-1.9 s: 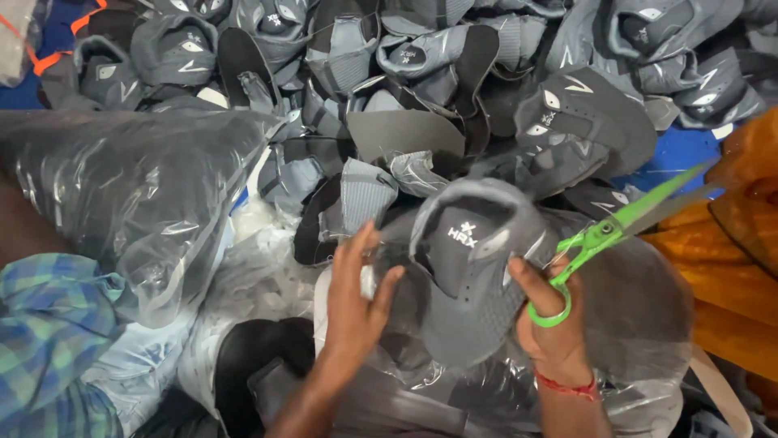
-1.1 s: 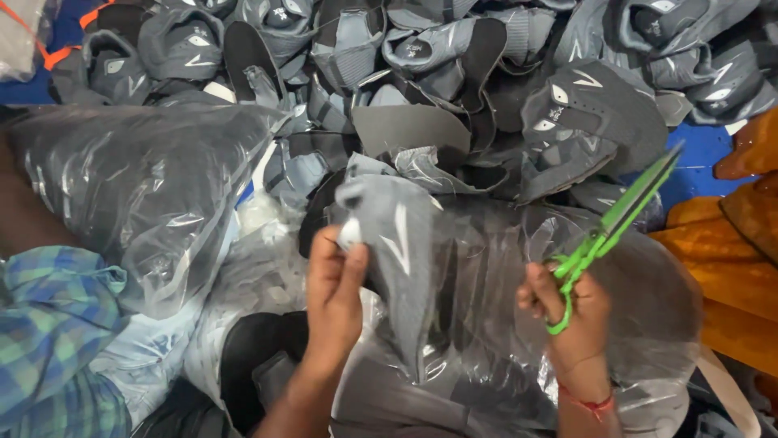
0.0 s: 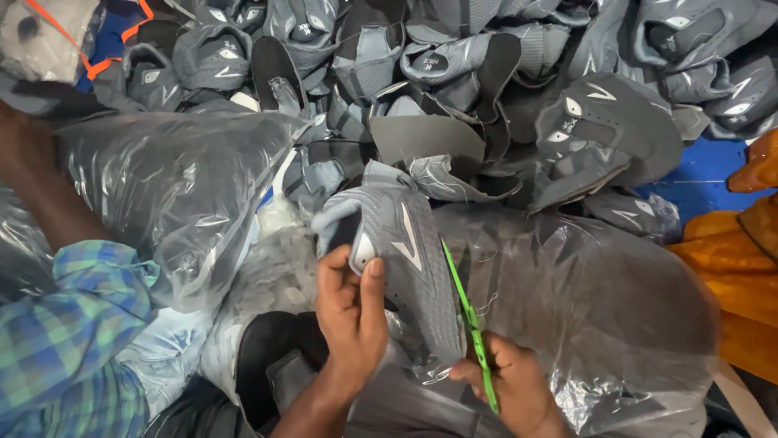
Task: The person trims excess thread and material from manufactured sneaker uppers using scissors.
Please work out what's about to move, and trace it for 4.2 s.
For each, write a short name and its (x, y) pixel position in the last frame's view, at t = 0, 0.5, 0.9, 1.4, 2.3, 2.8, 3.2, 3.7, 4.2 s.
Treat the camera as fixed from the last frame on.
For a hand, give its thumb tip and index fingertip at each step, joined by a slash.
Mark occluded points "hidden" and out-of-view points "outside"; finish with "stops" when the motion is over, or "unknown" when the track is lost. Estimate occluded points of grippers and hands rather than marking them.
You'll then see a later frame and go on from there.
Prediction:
green-handled scissors: (470, 319) (474, 314) (477, 312) (479, 313) (553, 285) (579, 267) (527, 288) (513, 303) (503, 306)
gray sneaker upper: (399, 265) (411, 276) (410, 276) (414, 277) (451, 288) (456, 264) (422, 238) (433, 225) (442, 228)
left hand: (376, 269)/(357, 253) (387, 277)/(371, 259) (392, 277)/(378, 265) (396, 280)/(382, 267) (388, 223)/(422, 231) (420, 268)/(434, 256) (409, 256)/(409, 267) (413, 244)/(406, 256) (421, 244)/(413, 259)
right hand: (456, 368)/(471, 368) (459, 380)/(468, 376) (448, 366)/(492, 348) (447, 372)/(494, 343) (483, 338)/(503, 326) (499, 322)/(507, 313) (507, 321)/(517, 314) (519, 332)/(554, 325) (509, 332)/(541, 321)

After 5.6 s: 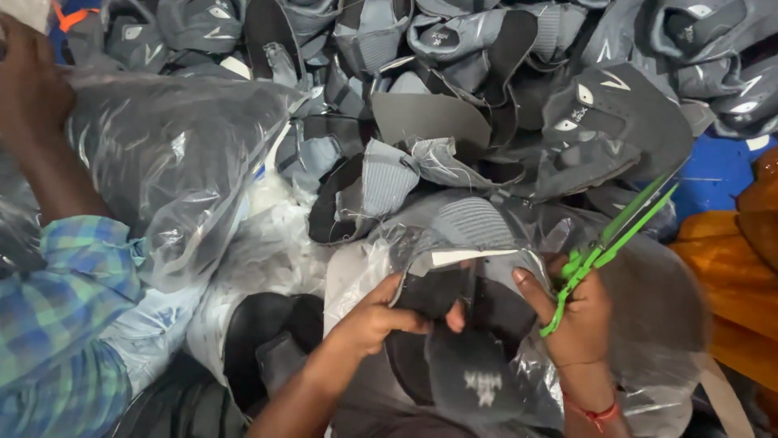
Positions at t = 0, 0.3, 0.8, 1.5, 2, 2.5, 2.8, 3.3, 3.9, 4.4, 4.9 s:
green-handled scissors: (592, 258) (602, 247) (546, 277) (516, 310) (580, 263) (525, 290) (516, 255) (517, 251) (526, 258) (520, 268) (568, 254)
gray sneaker upper: (468, 298) (479, 303) (454, 330) (402, 314) (411, 334) (363, 306) (395, 268) hidden hidden hidden hidden
gray sneaker upper: (361, 191) (361, 191) (361, 191) (361, 191) (361, 191) (361, 191) (361, 191) (361, 191) (361, 191) (331, 109) (468, 296)
left hand: (419, 331)/(450, 295) (379, 260)/(432, 239) (444, 259)/(449, 222) (356, 277)/(376, 263) (353, 267)/(371, 258) (374, 220)/(386, 208) (367, 234)/(370, 223) (491, 234)/(477, 181) (391, 159)/(329, 133) (220, 108)/(254, 110) (439, 186)/(457, 225)
right hand: (518, 275)/(545, 277) (525, 272)/(544, 255) (481, 299)/(512, 278) (494, 340)/(508, 316) (505, 299)/(526, 290) (495, 327)/(503, 317) (493, 296)/(492, 298) (498, 288)/(495, 294) (503, 297)/(497, 303) (508, 308)/(497, 309) (517, 306)/(512, 294)

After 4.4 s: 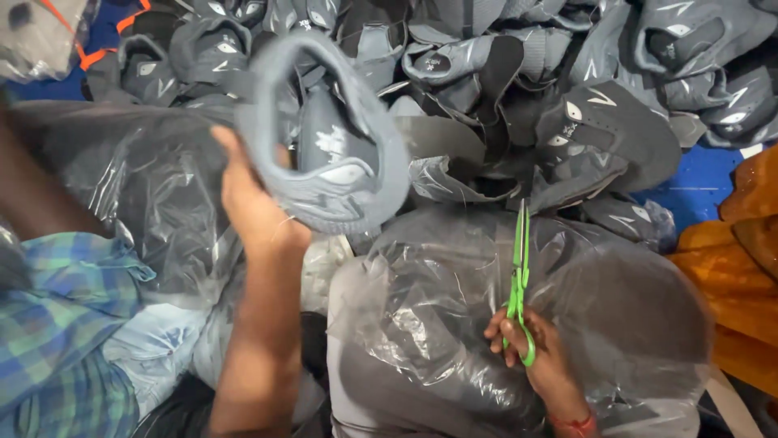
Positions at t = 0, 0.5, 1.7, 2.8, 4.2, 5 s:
green-handled scissors: (519, 280) (566, 265) (621, 277) (505, 320) (486, 322) (561, 282)
gray sneaker upper: (326, 136) (468, 310) (509, 289) (438, 236) (428, 228) (465, 270)
left hand: (226, 138)/(257, 139) (435, 203)/(455, 240) (436, 314)/(449, 281) (405, 266)/(402, 236) (418, 273)/(423, 264) (414, 286)/(416, 256)
right hand: (509, 321)/(498, 322) (518, 319)/(514, 307) (567, 307)/(555, 279) (496, 354)/(536, 350) (469, 363)/(509, 352) (513, 335)/(522, 312)

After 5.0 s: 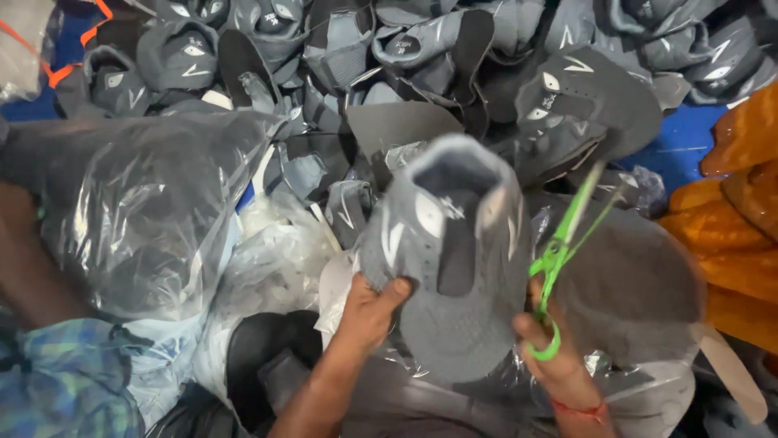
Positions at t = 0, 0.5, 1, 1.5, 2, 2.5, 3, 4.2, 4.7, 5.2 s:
green-handled scissors: (554, 255) (582, 267) (536, 279) (488, 300) (480, 313) (511, 292) (584, 280) (568, 285) (549, 269) (481, 289)
gray sneaker upper: (447, 255) (476, 238) (454, 265) (393, 260) (400, 259) (401, 288) (456, 255) (448, 266) (420, 215) (387, 198)
left hand: (400, 276)/(400, 245) (388, 248)/(346, 223) (468, 286)/(437, 240) (398, 252)/(367, 212) (410, 270)/(379, 221) (341, 229)/(396, 222) (377, 238)/(390, 214) (376, 245)/(373, 234) (420, 275)/(414, 242) (401, 260)/(399, 253)
right hand: (510, 314)/(517, 290) (498, 305)/(516, 291) (472, 325)/(479, 307) (465, 353)/(498, 305) (462, 369)/(483, 342) (480, 344)/(489, 325) (504, 298)/(526, 294) (493, 301)/(509, 297) (515, 301)/(533, 287) (479, 328)/(511, 317)

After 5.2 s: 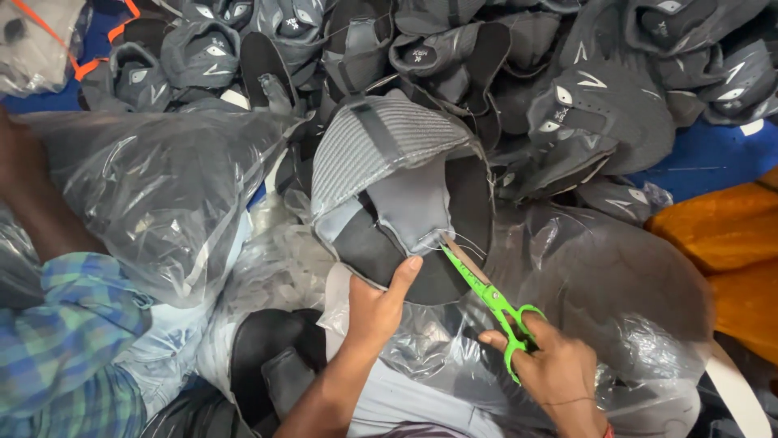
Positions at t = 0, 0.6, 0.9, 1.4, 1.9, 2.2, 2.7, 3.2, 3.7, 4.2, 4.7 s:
green-handled scissors: (492, 297) (492, 294) (492, 294) (492, 308) (514, 302) (582, 283) (631, 275) (584, 283) (575, 281) (519, 291) (524, 280)
gray sneaker upper: (404, 201) (402, 209) (405, 212) (417, 218) (419, 207) (472, 226) (536, 232) (483, 266) (407, 236) (395, 235) (404, 234)
left hand: (414, 263)/(412, 257) (428, 272)/(424, 264) (429, 277)/(424, 272) (403, 268)/(399, 282) (404, 265)/(405, 272) (418, 280)/(418, 267) (469, 348)/(483, 323) (443, 303)/(434, 268) (394, 269)/(391, 283) (375, 268)/(373, 259) (387, 279)/(381, 263)
right hand: (489, 336)/(523, 327) (486, 331)/(520, 324) (486, 327)/(522, 330) (486, 344)/(527, 335) (503, 332)/(531, 323) (536, 325)/(542, 316) (539, 303)/(543, 293) (510, 321)/(515, 293) (534, 305)/(550, 297) (491, 346)/(529, 302) (497, 321)/(537, 318)

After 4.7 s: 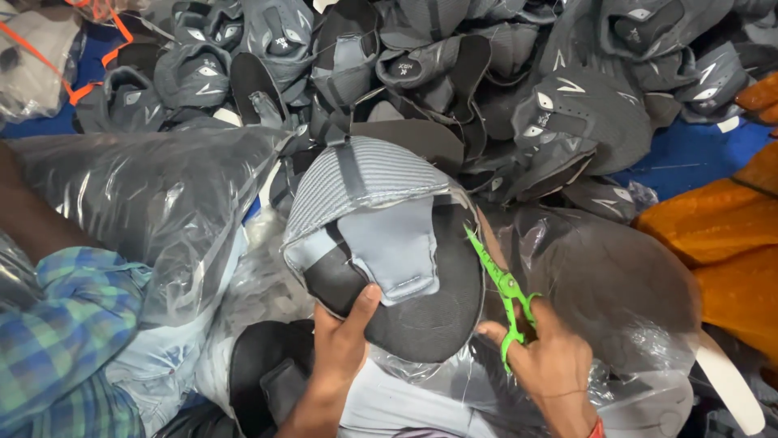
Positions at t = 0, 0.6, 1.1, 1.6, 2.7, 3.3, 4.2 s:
green-handled scissors: (507, 285) (515, 299) (518, 287) (488, 268) (515, 276) (452, 294) (483, 262)
gray sneaker upper: (387, 247) (394, 254) (410, 268) (664, 279) hidden hidden hidden
gray sneaker upper: (419, 137) (419, 137) (419, 137) (419, 137) (402, 163) (337, 107) (364, 340)
left hand: (372, 292)/(365, 277) (369, 290)/(368, 272) (385, 297)/(386, 278) (528, 335)/(529, 285) (405, 188)/(411, 190) (358, 178)/(343, 161) (381, 252)/(406, 273)
right hand: (483, 327)/(523, 321) (491, 358)/(502, 327) (497, 331)/(500, 333) (480, 310)/(490, 322) (498, 316)/(499, 327) (508, 336)/(453, 364) (493, 325)/(474, 324)

